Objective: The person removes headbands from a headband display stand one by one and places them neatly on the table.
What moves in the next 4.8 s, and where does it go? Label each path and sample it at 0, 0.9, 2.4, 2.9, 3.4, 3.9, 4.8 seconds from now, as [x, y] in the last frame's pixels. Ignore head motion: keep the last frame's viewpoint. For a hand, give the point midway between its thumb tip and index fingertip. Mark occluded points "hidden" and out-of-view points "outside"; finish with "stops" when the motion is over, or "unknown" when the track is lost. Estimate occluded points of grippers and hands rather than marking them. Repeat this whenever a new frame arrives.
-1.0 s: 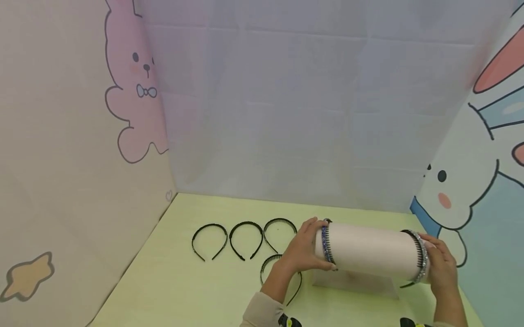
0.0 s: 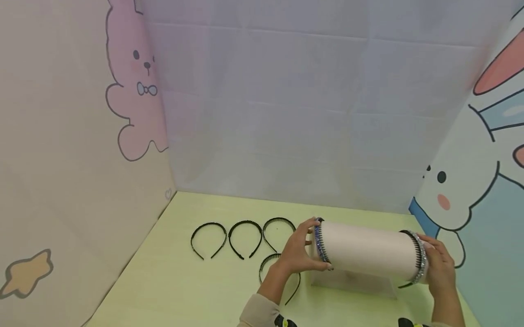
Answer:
black toothed headband with blue rhinestones: [319, 243] [314, 242] [285, 256] [267, 258] [252, 261] [243, 267] [239, 271]
left hand: [323, 243] [318, 241] [283, 251] [264, 255] [249, 257] [241, 257] [238, 258]

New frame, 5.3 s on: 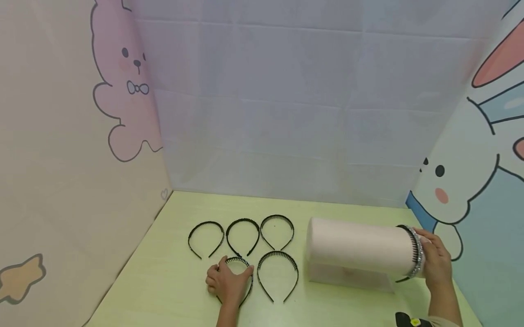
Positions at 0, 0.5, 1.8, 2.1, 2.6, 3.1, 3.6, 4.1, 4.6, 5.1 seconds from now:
left hand: [237, 262] [240, 263] [249, 254] [259, 248] [271, 242] [285, 235] [310, 229] [340, 228] [368, 236] [384, 237]

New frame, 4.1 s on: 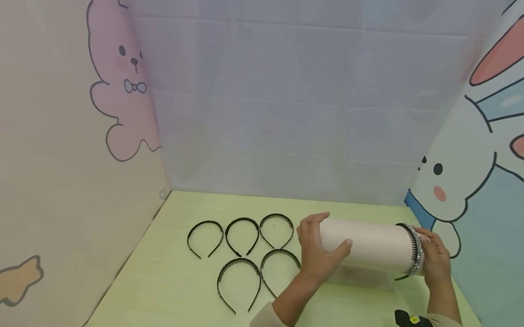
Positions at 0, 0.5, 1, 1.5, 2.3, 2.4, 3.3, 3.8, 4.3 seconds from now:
left hand: [340, 227] [368, 234] [383, 235] [397, 235] [415, 238] [415, 239] [415, 248] [409, 244] [407, 245]

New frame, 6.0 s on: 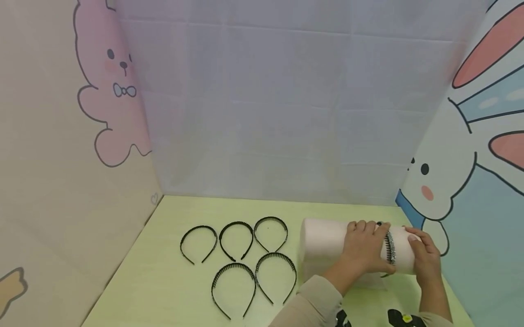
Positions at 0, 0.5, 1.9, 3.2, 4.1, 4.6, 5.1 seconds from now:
black toothed headband with silver rhinestones: [390, 247] [387, 247] [375, 246] [362, 244] [354, 244] [351, 244] [348, 244]
left hand: [391, 246] [388, 245] [377, 242] [365, 241] [357, 241] [354, 241] [351, 241]

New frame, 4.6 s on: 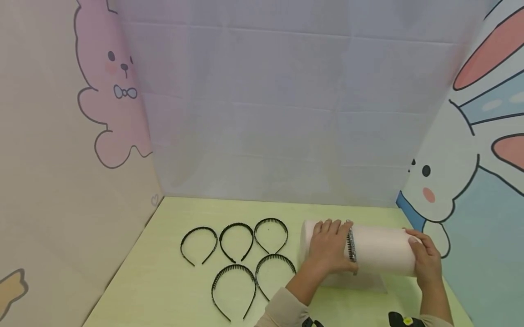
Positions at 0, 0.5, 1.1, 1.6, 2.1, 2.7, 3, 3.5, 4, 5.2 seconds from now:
black toothed headband with silver rhinestones: [351, 246] [349, 247] [344, 247] [342, 245] [335, 244] [327, 242] [322, 241] [321, 241] [318, 240] [308, 241]
left hand: [354, 244] [351, 244] [347, 243] [345, 242] [338, 240] [329, 239] [325, 238] [324, 237] [321, 234] [308, 233]

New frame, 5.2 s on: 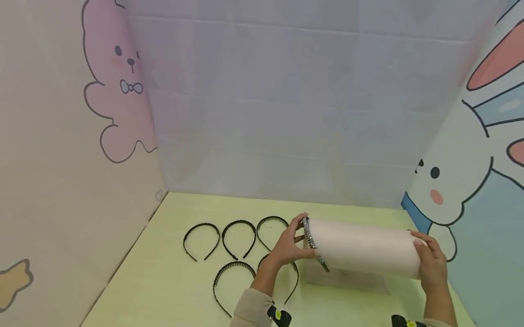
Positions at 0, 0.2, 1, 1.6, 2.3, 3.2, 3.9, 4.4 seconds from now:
black toothed headband with silver rhinestones: [311, 241] [310, 241] [309, 242] [309, 241] [302, 245] [282, 258] [258, 264] [231, 269]
left hand: [312, 232] [310, 232] [309, 232] [309, 232] [303, 238] [281, 251] [257, 253] [230, 259]

